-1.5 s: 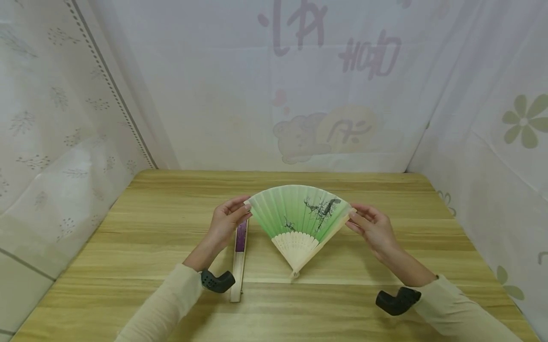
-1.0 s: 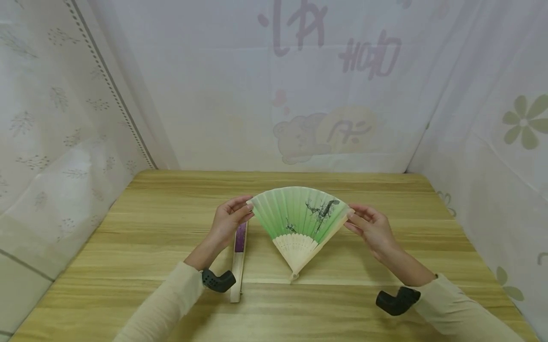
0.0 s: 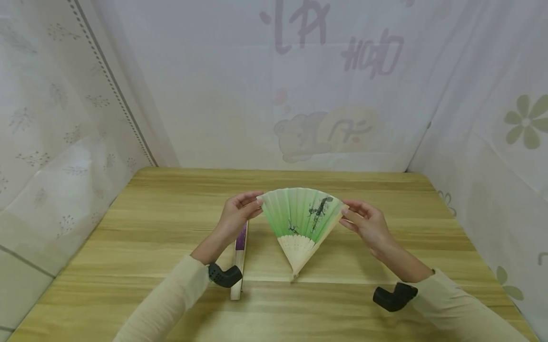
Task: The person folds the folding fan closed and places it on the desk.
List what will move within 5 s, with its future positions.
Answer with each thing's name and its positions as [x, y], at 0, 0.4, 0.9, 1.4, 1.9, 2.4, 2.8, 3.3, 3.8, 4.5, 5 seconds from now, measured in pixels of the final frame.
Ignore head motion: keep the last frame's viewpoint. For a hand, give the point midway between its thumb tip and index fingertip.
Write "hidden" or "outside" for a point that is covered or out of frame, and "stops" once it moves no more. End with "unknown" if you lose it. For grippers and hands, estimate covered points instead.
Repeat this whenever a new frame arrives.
left hand: [255, 199] [258, 198] [262, 198] [265, 198] [268, 197] [271, 197] [276, 197] [280, 198] [282, 198] [286, 198] [289, 204]
right hand: [339, 208] [333, 205] [331, 206] [332, 203] [331, 201] [326, 203] [322, 203] [318, 205] [317, 205] [315, 208] [313, 208]

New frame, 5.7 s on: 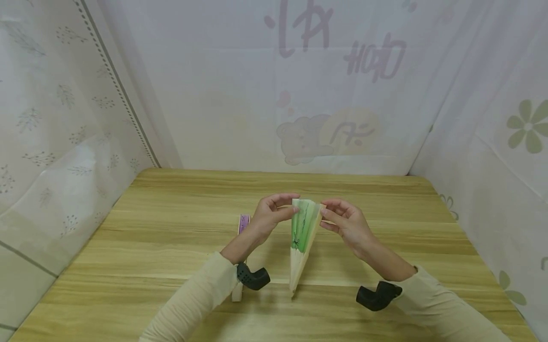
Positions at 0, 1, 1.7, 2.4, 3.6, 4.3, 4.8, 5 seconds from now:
green folding fan: [301, 240] [299, 242] [299, 243] [297, 247] [294, 249] stops
right hand: [315, 208] [314, 209] [311, 210] [307, 209] [298, 209] [293, 210] stops

